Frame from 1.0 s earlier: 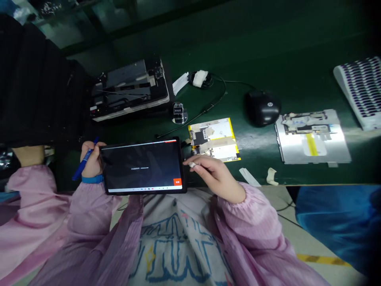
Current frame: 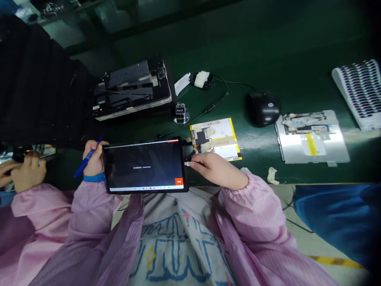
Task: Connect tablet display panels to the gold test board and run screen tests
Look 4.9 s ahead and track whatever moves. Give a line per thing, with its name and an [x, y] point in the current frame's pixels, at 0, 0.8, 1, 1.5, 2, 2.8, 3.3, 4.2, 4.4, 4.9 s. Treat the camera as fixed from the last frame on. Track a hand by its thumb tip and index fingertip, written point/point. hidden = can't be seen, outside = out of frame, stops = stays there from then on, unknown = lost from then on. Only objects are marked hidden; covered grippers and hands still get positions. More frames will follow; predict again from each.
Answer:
black tablet display panel: [146, 166] [144, 170] [145, 171] [146, 176] [146, 176] [145, 176] [144, 175] stops
blue pen: [87, 158] [90, 162] [91, 162] [93, 162] [95, 162] [94, 164] [93, 164] stops
white USB cable: [189, 164] [188, 172] [233, 176] [233, 176] [236, 177] hidden hidden [226, 157] stops
black adapter cable: [202, 114] [202, 114] [202, 114] [202, 114] [202, 114] [201, 118] [207, 117] [208, 132] stops
left hand: [102, 145]/[94, 148] [104, 146]/[98, 150] [104, 146]/[98, 150] [105, 149]/[100, 153] [106, 149]/[101, 153] [105, 149]/[101, 153] stops
right hand: [189, 163]/[198, 171] [184, 171]/[193, 179] [185, 174]/[185, 173] [183, 186]/[182, 180] [182, 188]/[183, 181] [170, 139]/[165, 139] [168, 144]/[168, 138] [190, 179]/[193, 173] [183, 180]/[187, 178] [183, 179]/[187, 178]

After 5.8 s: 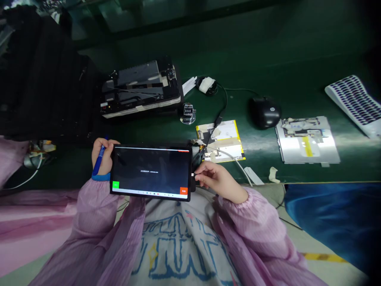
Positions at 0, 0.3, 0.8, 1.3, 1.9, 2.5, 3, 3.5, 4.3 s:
blue pen: [99, 159] [100, 158] [99, 158] [100, 157] [101, 156] [101, 158] [103, 161] [104, 161] [107, 161]
black adapter cable: [213, 130] [214, 130] [214, 129] [217, 128] [216, 128] [215, 129] [211, 133] [206, 122] hidden
right hand: [193, 177]/[197, 176] [191, 176]/[197, 176] [192, 174]/[197, 174] [195, 173]/[199, 173] [196, 173]/[199, 174] [194, 178]/[191, 176] [192, 179]/[190, 178] [192, 146]/[198, 128] [163, 202]/[159, 189]

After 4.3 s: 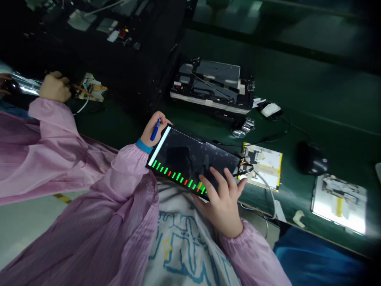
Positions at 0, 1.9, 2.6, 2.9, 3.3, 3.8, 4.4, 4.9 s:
right hand: [195, 192]/[198, 178] [232, 183]/[245, 168] [231, 183]/[245, 168] [231, 183]/[244, 168] [228, 186]/[244, 170] [213, 190]/[240, 165] [253, 156]/[266, 143] [254, 164]/[246, 155]

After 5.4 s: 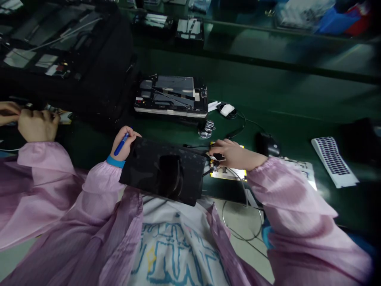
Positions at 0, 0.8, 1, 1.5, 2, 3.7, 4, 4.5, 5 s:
black tablet display panel: [163, 171] [163, 171] [163, 171] [162, 171] [164, 172] [164, 162] [169, 167] stops
blue pen: [121, 144] [122, 145] [122, 145] [122, 144] [123, 145] hidden [144, 183] [163, 182] [176, 186]
right hand: [218, 164]/[208, 158] [223, 157]/[225, 157] [229, 158]/[230, 159] [217, 163]/[213, 162] [218, 164]/[212, 162] [188, 173]/[182, 156] [182, 187]/[177, 178] [210, 138]/[207, 142] [211, 136]/[207, 139]

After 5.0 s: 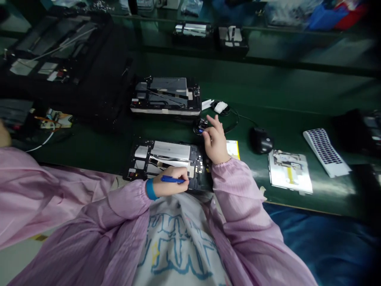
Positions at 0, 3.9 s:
black tablet display panel: [167, 94] [154, 89]
right hand: [204, 132]/[201, 136] [185, 73]/[190, 81]

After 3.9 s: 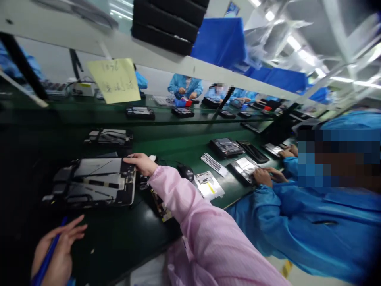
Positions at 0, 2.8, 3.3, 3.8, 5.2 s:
black tablet display panel: [92, 181] [112, 276] [104, 263] [124, 265] [140, 254]
blue pen: hidden outside outside [146, 231] [157, 218]
right hand: [120, 158]/[126, 160] [154, 232]/[142, 227] [161, 218]/[158, 213] [169, 206]/[170, 210] [167, 213]/[164, 208]

